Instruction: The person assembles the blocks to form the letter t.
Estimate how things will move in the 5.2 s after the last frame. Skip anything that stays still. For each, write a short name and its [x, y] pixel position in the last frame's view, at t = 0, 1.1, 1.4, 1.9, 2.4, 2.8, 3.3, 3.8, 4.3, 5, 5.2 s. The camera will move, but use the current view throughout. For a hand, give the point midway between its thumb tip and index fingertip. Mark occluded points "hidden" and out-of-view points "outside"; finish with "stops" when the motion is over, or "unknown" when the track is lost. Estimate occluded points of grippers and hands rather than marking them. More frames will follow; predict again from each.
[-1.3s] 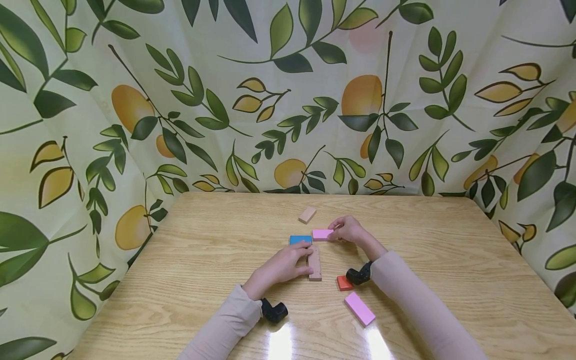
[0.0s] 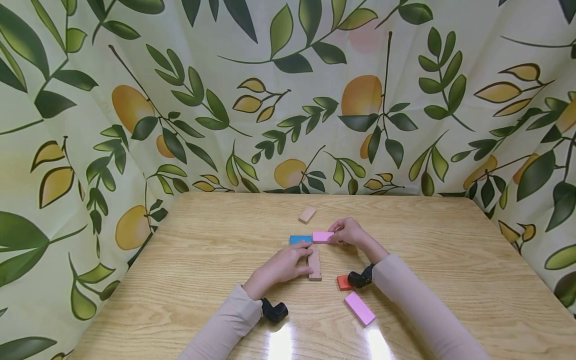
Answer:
right hand: [332, 238] [332, 240] [332, 241] [332, 241] [331, 242] [331, 242] [332, 242] [332, 241] [333, 237] [330, 230] [329, 227]

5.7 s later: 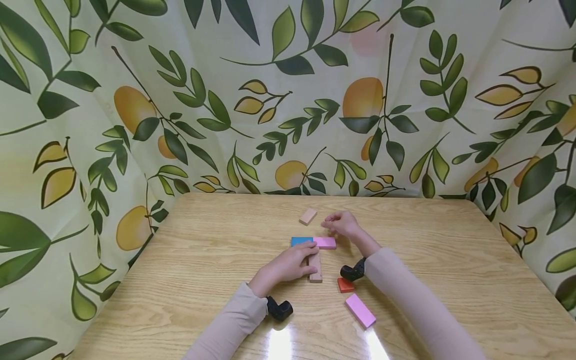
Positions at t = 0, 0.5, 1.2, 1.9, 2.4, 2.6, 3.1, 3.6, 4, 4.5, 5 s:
right hand: [327, 225] [326, 221] [324, 214] [321, 212] [320, 213] stops

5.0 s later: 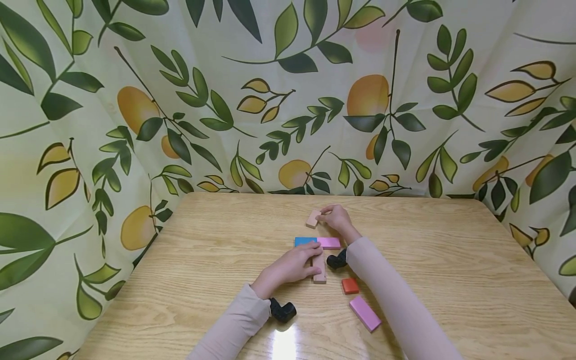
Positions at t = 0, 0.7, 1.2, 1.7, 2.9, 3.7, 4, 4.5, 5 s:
short plain wooden block: [313, 218] [314, 221] [315, 222] [316, 224] [316, 227] stops

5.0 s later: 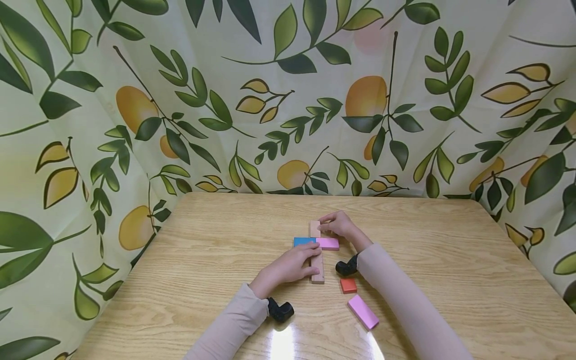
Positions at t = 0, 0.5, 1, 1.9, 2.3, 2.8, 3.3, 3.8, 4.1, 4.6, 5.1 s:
right hand: [322, 226] [321, 226] [321, 226] [323, 226] [322, 228] [321, 229] [322, 233] [323, 236] [324, 239] [327, 243] [328, 246]

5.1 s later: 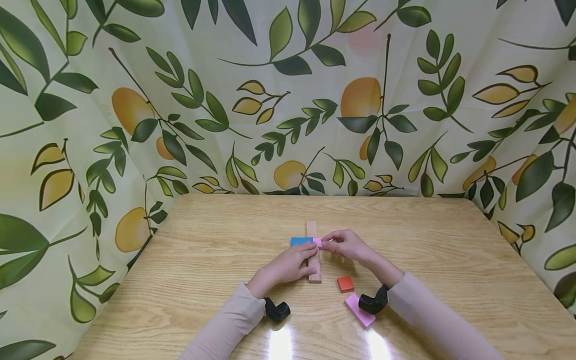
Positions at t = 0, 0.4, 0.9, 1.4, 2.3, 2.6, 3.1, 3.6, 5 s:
right hand: [325, 245] [326, 249] [329, 254] [333, 259] [336, 269] [338, 272] [344, 274] [346, 279] [352, 287]

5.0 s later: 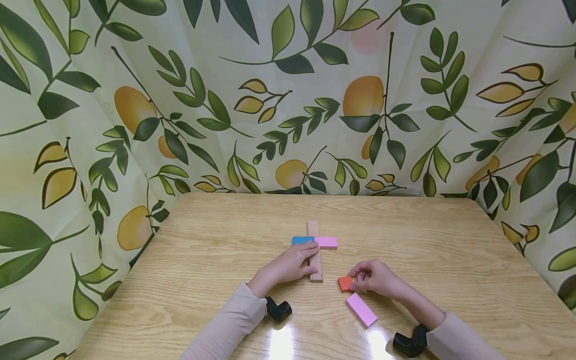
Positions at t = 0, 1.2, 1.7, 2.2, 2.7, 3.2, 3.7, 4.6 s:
red square block: [346, 284] [341, 285] [338, 286] [336, 287] [334, 287] [332, 287] [331, 289] [328, 290]
right hand: [353, 287] [348, 288] [345, 289] [343, 289] [341, 290] [339, 290] stops

